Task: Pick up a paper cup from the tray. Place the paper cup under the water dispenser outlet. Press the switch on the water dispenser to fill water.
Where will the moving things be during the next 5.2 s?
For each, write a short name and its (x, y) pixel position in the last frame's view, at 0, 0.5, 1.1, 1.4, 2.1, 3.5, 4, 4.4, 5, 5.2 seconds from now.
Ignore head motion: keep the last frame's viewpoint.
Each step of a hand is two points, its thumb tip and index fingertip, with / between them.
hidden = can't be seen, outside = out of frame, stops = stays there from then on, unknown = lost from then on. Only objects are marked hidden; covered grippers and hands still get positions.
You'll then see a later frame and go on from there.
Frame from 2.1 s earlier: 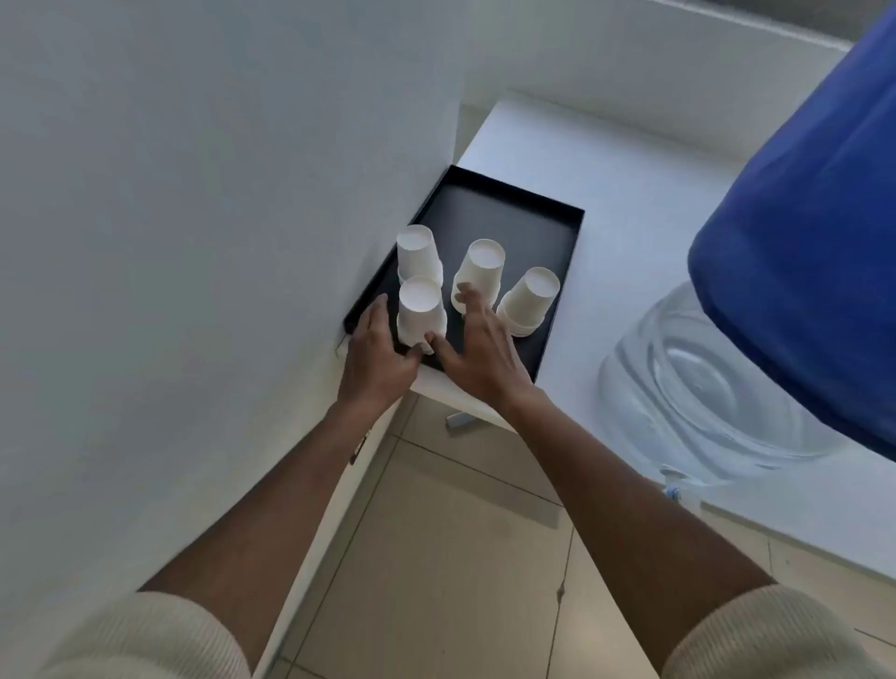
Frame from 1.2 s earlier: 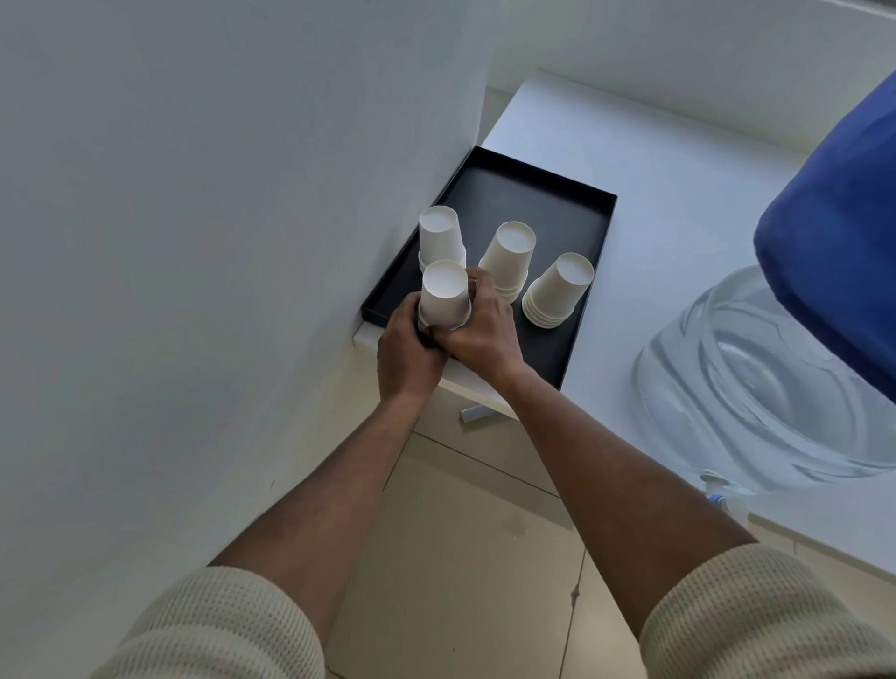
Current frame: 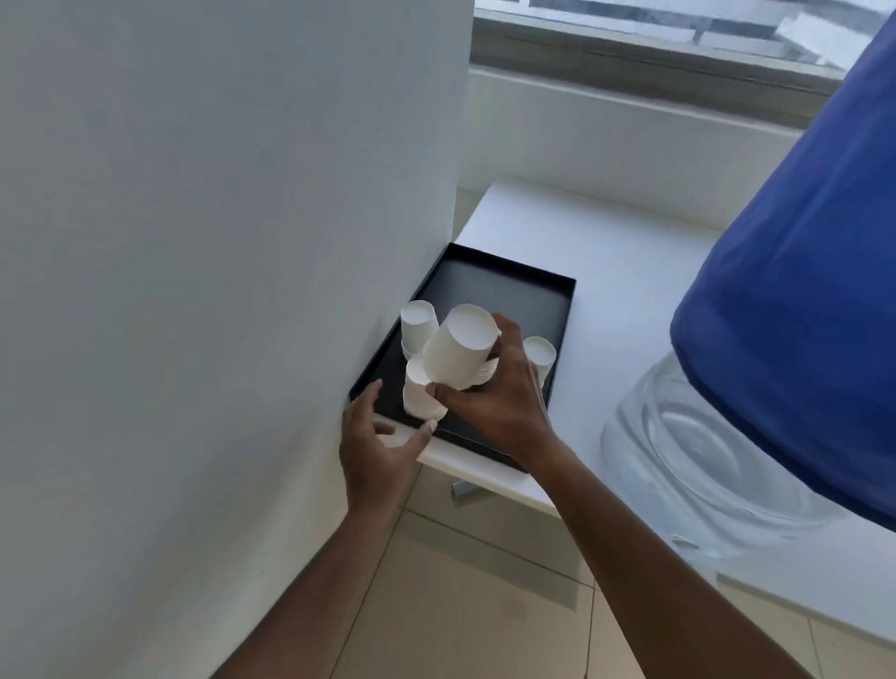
white paper cup: (461, 346) (544, 473) (640, 552) (680, 578) (716, 661) (696, 607) stops
left hand: (435, 426)/(381, 383) (494, 451)/(547, 498) (615, 521)/(612, 514) (692, 560)/(655, 509) outside/(711, 595) (712, 622)/(711, 584) (720, 576)/(711, 577) (726, 569)/(724, 573) (729, 565)/(722, 565) (730, 567)/(720, 566)
right hand: (428, 388)/(477, 319) (509, 512)/(561, 439) (631, 628)/(696, 520) outside/(757, 589) (666, 665)/(722, 627) (666, 608)/(689, 580) (645, 588)/(688, 572) (646, 589)/(689, 577) stops

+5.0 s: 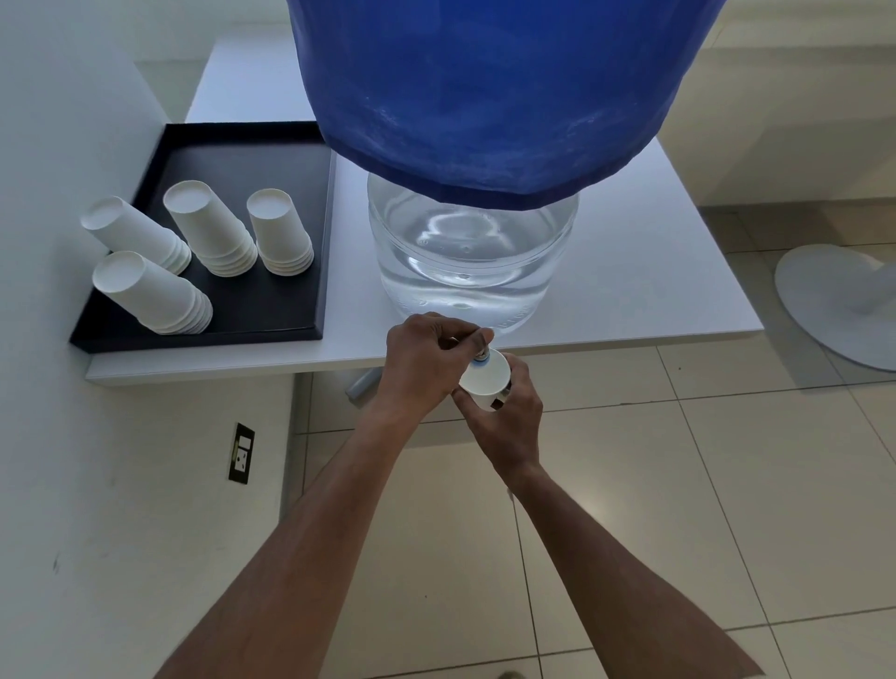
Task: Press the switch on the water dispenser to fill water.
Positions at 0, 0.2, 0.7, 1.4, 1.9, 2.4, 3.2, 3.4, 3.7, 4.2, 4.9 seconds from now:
white paper cup: (486, 377) (488, 378) (486, 380) (490, 378) (499, 382) (497, 384) (498, 382) (499, 380) (497, 381) (499, 381) (512, 397)
white dispenser tap lever: (475, 339) (476, 339) (475, 340) (478, 340) (486, 343) (481, 341) (484, 354) stops
left hand: (486, 330)/(485, 334) (488, 332)/(484, 336) (487, 331)/(483, 337) (490, 329)/(486, 339) (492, 329)/(482, 358) (490, 346)/(488, 351) (484, 374)/(479, 365) (484, 374)/(477, 364) (484, 373)/(478, 362) (484, 373)/(478, 364) (447, 362)/(465, 375)
right hand: (452, 384)/(488, 357) (453, 385)/(490, 362) (452, 387)/(488, 362) (454, 385)/(492, 360) (462, 388)/(496, 362) (461, 390)/(494, 363) (463, 388)/(496, 365) (464, 389)/(498, 365) (463, 389)/(496, 365) (465, 387)/(498, 364) (485, 404)/(524, 372)

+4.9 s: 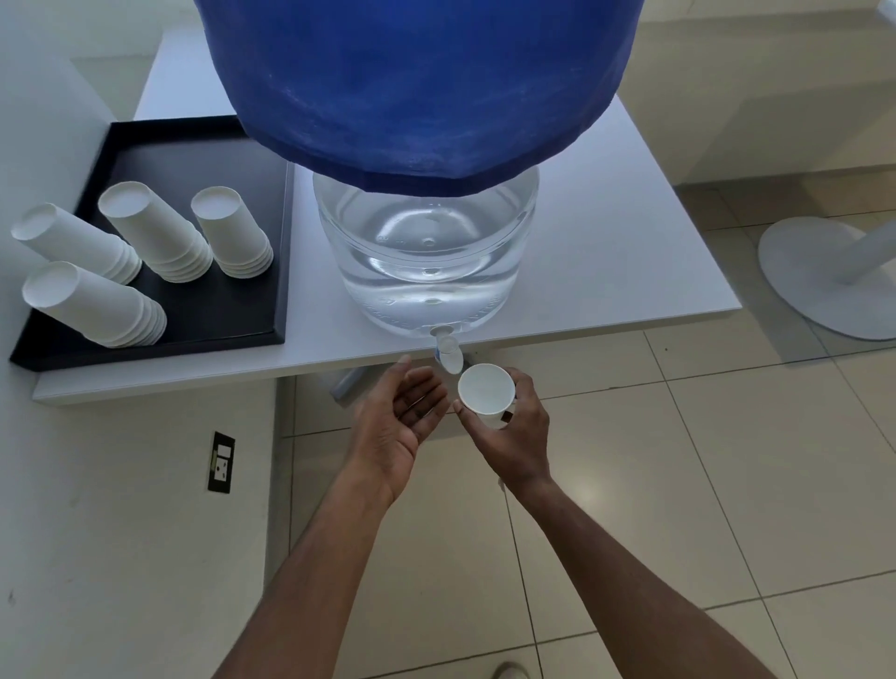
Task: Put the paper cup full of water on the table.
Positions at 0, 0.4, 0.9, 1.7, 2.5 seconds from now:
white paper cup: (486, 393) (550, 374) (626, 282) (623, 260) (610, 263)
left hand: (413, 361)/(432, 374) (501, 400)/(507, 403) (588, 306)/(593, 308) (573, 289)/(575, 290) (559, 261)/(584, 282)
right hand: (457, 401)/(497, 366) (518, 387)/(561, 348) (592, 303)/(637, 256) (593, 269)/(629, 249) (579, 271)/(617, 254)

